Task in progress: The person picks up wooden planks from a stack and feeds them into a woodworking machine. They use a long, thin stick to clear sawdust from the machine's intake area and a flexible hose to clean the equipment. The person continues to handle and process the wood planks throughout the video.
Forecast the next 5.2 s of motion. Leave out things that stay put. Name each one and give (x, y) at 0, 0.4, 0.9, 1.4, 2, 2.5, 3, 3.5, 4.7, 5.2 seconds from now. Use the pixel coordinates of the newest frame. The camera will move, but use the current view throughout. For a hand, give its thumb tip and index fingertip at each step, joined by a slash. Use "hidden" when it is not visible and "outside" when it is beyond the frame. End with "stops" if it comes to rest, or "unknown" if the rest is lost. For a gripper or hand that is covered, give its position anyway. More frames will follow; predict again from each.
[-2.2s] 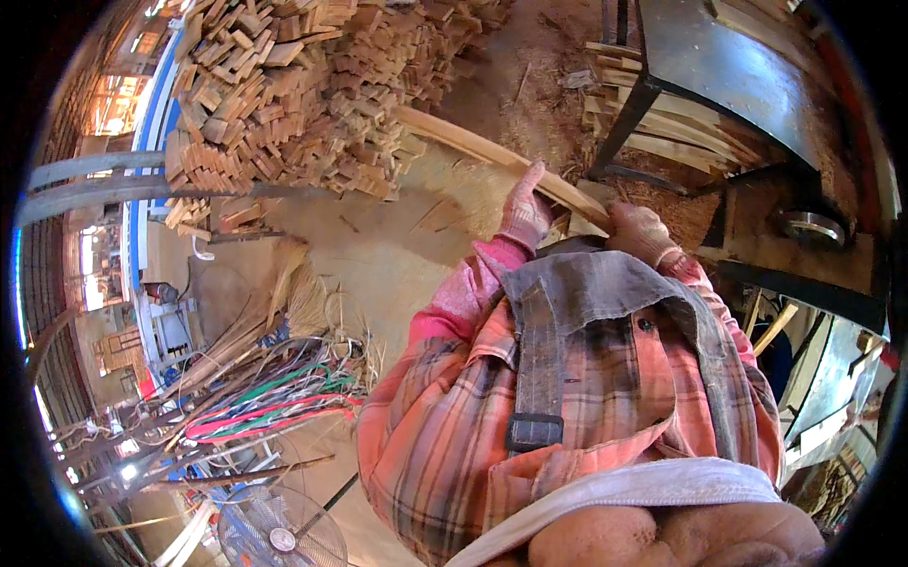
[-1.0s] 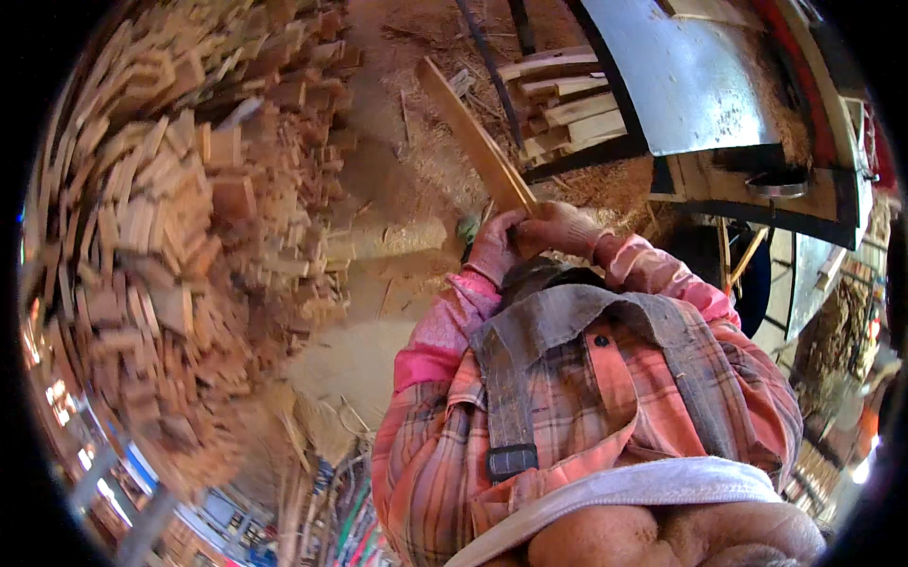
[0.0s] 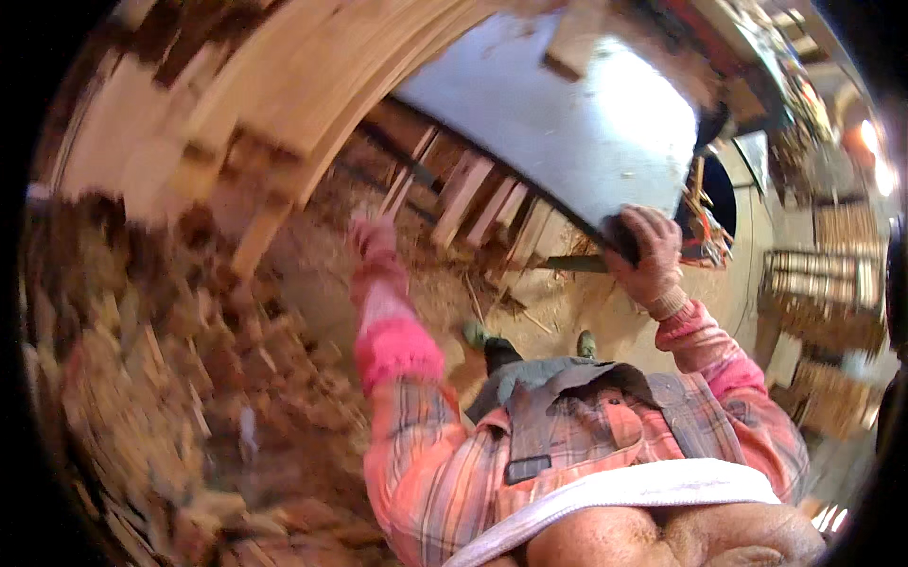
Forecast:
flat pale wooden plank: (579, 31) (579, 31) (613, 8) (608, 9) (615, 20) (605, 19) (613, 7) (617, 9) (626, 28) (626, 28)
reddish wooden plank: hidden outside outside outside outside outside outside outside outside (647, 40)
pair of long pale planks: hidden hidden hidden hidden hidden hidden outside (391, 11) outside outside
left hand: (390, 205)/(372, 206) (472, 175)/(449, 144) (580, 74)/(551, 35) (585, 68)/(549, 40) (609, 91)/(590, 58) (487, 13)/(439, 3) (386, 30)/(297, 14) (396, 85)/(351, 66) (383, 93)/(313, 29) (386, 84)/(322, 87)
right hand: (616, 248)/(624, 209) (604, 257)/(613, 212) (640, 212)/(625, 174) (580, 28)/(569, 16) (581, 41)/(576, 38) (570, 40)/(566, 33) (547, 72)/(538, 62) (554, 75)/(544, 65) (681, 24)/(666, 22) (679, 90)/(666, 87)

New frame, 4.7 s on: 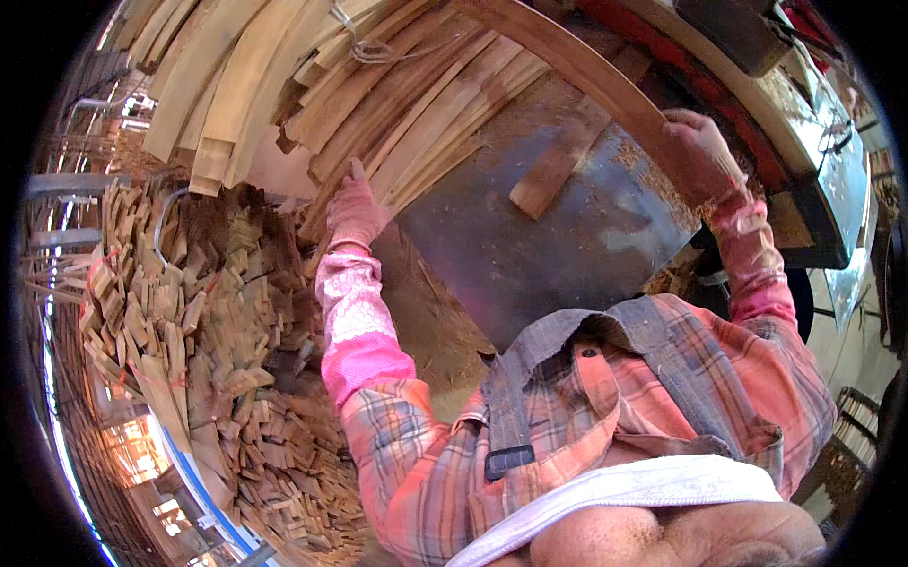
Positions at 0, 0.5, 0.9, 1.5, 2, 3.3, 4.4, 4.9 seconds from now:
flat pale wooden plank: (570, 145) (570, 145) (570, 145) (570, 145) (570, 145) (570, 145) (621, 100) (593, 100)
reddish wooden plank: (596, 78) (637, 150) (638, 154) (644, 164) (656, 138) (682, 162) (708, 107) (736, 85)
pair of long pale planks: (418, 120) (416, 124) (427, 140) (402, 246) (446, 342) hidden hidden hidden
left hand: (380, 210)/(346, 165) (377, 208)/(359, 194) (399, 194)/(385, 190) (433, 336)/(403, 330) (492, 396)/(480, 400) (648, 279)/(638, 231) (615, 174)/(589, 134) (577, 174)/(539, 145)
right hand: (656, 128)/(647, 125) (660, 204)/(656, 198) (661, 202)/(658, 197) (679, 197)/(673, 194) (706, 187)/(701, 190) (668, 201)/(660, 209) (678, 158)/(677, 154) (556, 135)/(552, 128)

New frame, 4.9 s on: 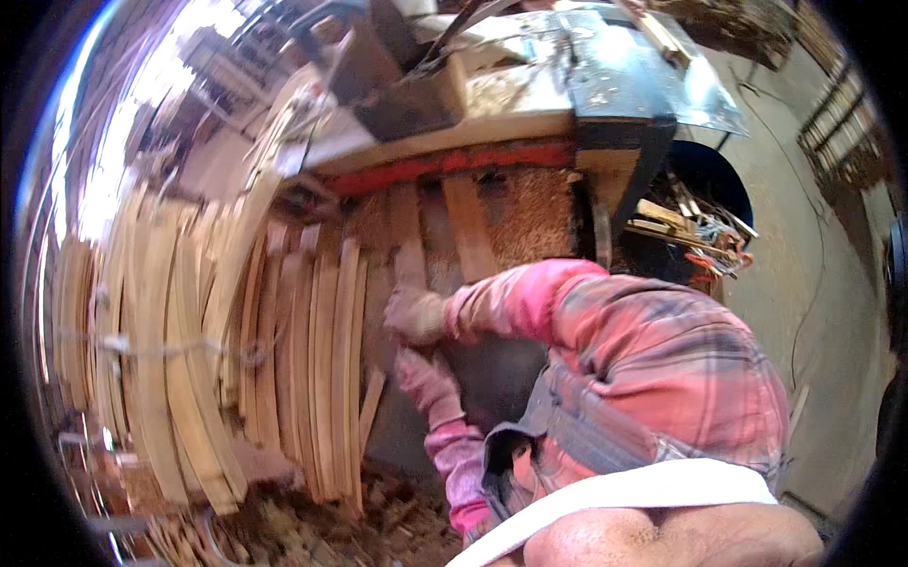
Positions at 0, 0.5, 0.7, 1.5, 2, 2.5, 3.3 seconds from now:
flat pale wooden plank: (411, 276) (443, 253) (379, 250) (396, 301) (407, 257) (395, 231) hidden
thin wooden stick: (367, 414) (367, 414) (367, 414) (367, 414) (364, 435) (371, 449) (661, 273)
left hand: (440, 346)/(402, 344) (482, 346)/(452, 339) (390, 328)/(360, 324) (358, 487)/(334, 486) (364, 509)/(338, 508) (386, 525)/(387, 524) (353, 456)/(324, 444)
right hand: (405, 332)/(400, 327) (441, 324)/(442, 319) (359, 312)/(362, 306) (416, 342)/(409, 334) (401, 317)/(389, 309) (392, 282)/(376, 268) (695, 258)/(673, 248)

